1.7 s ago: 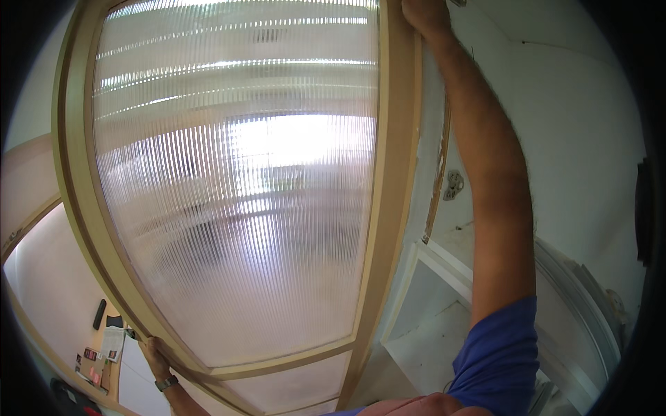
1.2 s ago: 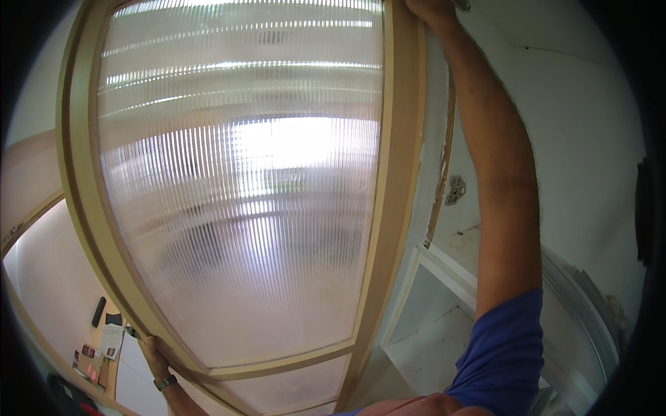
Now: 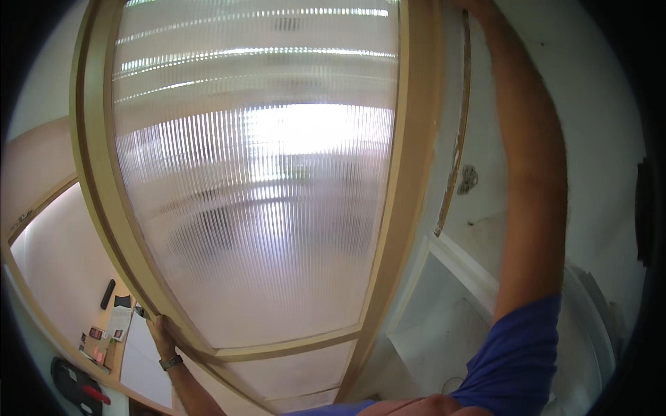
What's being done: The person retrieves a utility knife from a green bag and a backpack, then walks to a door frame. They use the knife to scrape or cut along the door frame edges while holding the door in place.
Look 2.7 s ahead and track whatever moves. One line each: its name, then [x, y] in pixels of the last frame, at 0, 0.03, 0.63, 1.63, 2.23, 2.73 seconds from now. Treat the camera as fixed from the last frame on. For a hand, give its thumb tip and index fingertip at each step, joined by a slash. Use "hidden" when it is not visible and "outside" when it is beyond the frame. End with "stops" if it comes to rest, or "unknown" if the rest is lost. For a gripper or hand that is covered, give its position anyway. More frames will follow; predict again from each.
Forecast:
narrow metal utility knife: [143, 313] [141, 314] [136, 301] [320, 141] hidden hidden
wide plaster-stained putty knife: hidden hidden [510, 136] [522, 268] [497, 287] [490, 291]
left hand: [156, 318]/[151, 303] [155, 318]/[150, 304] [146, 303]/[149, 296] [311, 201]/[304, 153] outside outside
right hand: outside outside [525, 128]/[536, 121] [526, 292]/[531, 272] [506, 311]/[514, 288] [499, 316]/[509, 289]

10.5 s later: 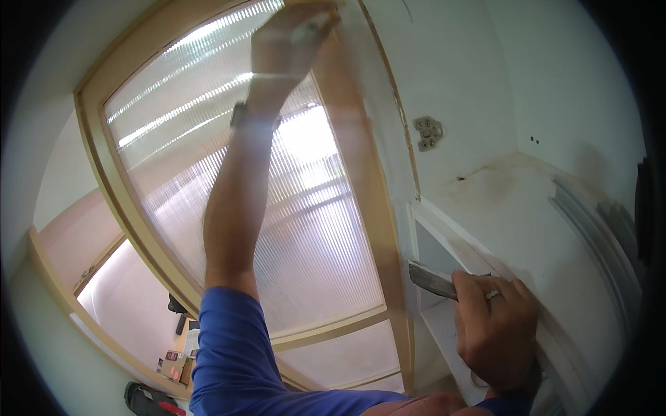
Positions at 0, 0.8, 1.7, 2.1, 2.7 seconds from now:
narrow metal utility knife: [307, 31] hidden hidden hidden [148, 267]
wide plaster-stained putty knife: [435, 282] [438, 279] [442, 278] [438, 285] [495, 258]
left hand: [330, 28]/[332, 9] [355, 56]/[355, 37] outside outside [160, 260]/[155, 256]
right hand: [462, 304]/[462, 280] [460, 305]/[460, 277] [465, 305]/[466, 278] [457, 306]/[457, 282] [503, 294]/[501, 261]

